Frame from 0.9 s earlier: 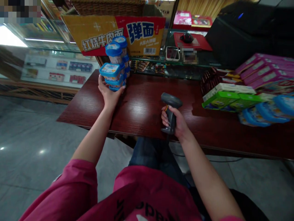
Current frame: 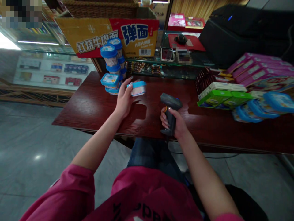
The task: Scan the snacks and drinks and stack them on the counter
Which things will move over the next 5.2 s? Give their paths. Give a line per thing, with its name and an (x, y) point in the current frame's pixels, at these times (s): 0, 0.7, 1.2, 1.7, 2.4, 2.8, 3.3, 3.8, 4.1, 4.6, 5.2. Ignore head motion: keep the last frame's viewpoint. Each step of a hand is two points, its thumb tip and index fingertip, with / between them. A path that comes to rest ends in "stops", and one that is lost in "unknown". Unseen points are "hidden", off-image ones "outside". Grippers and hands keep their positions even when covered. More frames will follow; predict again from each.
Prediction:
dark gray barcode scanner: (170, 109) (174, 114) (246, 129) (272, 140) (233, 126) (180, 109) (181, 110) (184, 111) (183, 111) (225, 123) (267, 135)
rectangular blue-lidded snack tub: (137, 88) (149, 96) (205, 110) (228, 114) stops
rectangular blue-lidded snack tub: (111, 80) (111, 80) (111, 80) (111, 80) (111, 80) (110, 81) (115, 80) (158, 89) (157, 90) (177, 98) (241, 108)
left hand: (132, 83)/(132, 78) (147, 91)/(151, 90) (211, 118)/(206, 101) (227, 122)/(233, 114) (192, 111)/(198, 105) (119, 87)/(100, 75) (118, 83)/(113, 73) (155, 85)/(158, 81) (154, 85)/(157, 81) (178, 100)/(172, 93) (237, 115)/(240, 105)
right hand: (168, 109)/(164, 112) (172, 112)/(167, 115) (244, 127)/(233, 127) (270, 137)/(257, 135) (229, 123)/(220, 123) (178, 107)/(172, 110) (180, 108)/(174, 111) (183, 109)/(177, 113) (182, 109)/(176, 113) (227, 121)/(215, 122) (272, 130)/(254, 130)

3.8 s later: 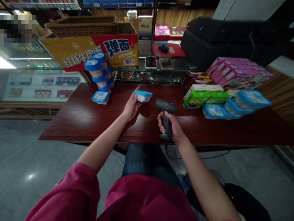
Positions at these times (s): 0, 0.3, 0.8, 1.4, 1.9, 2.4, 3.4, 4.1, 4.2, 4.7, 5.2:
dark gray barcode scanner: (166, 115) (165, 115) (204, 123) (242, 131) (244, 133) (224, 130) (156, 116) (158, 117) (162, 116) (221, 126) (242, 135)
rectangular blue-lidded snack tub: (143, 96) (143, 97) (160, 102) (218, 107) stops
rectangular blue-lidded snack tub: (101, 98) (101, 98) (101, 98) (101, 98) (101, 98) (101, 98) (134, 104) (136, 105) (136, 105) (188, 107) (233, 101)
left hand: (138, 93)/(142, 88) (138, 93)/(141, 88) (160, 105)/(155, 99) (217, 114)/(218, 105) (215, 113)/(220, 103) (164, 107)/(163, 97) (130, 103)/(129, 97) (133, 104)/(137, 99) (136, 106)/(137, 98) (193, 115)/(186, 98) (237, 109)/(240, 96)
right hand: (164, 113)/(161, 117) (163, 113)/(160, 118) (204, 121)/(196, 123) (245, 126)/(232, 127) (246, 129)/(235, 129) (223, 127)/(215, 127) (155, 116)/(151, 120) (157, 115)/(153, 120) (161, 115)/(156, 119) (219, 123)/(209, 123) (241, 132)/(230, 132)

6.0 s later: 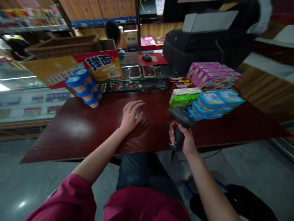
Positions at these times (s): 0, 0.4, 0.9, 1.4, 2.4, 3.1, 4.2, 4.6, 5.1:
dark gray barcode scanner: (181, 125) (133, 117) (127, 111) (123, 109) (143, 119) (249, 142) (275, 143) (243, 138) (143, 117)
round blue-lidded snack cup: (76, 83) (76, 83) (75, 83) (79, 86) (121, 106) (210, 130) (234, 114) (232, 116) (232, 116)
left hand: (141, 113)/(142, 104) (91, 103)/(69, 100) (80, 85)/(53, 77) (85, 89)/(67, 78) (122, 109)/(118, 101) (211, 139)/(218, 130) (234, 122)/(243, 114) (195, 132)/(204, 129) (92, 104)/(85, 98)
right hand: (177, 125)/(172, 126) (129, 115)/(129, 120) (125, 107)/(123, 112) (121, 106)/(120, 111) (141, 117)/(140, 121) (249, 139)/(236, 139) (278, 138)/(261, 139) (242, 134)/(230, 134) (140, 114)/(140, 118)

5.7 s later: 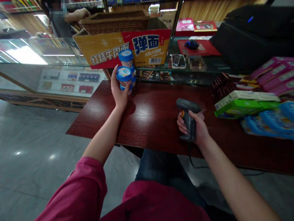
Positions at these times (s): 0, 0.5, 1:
round blue-lidded snack cup: (124, 76) (160, 99) (160, 100)
left hand: (133, 83)/(119, 70) (162, 100)/(158, 92) (162, 103)/(158, 94)

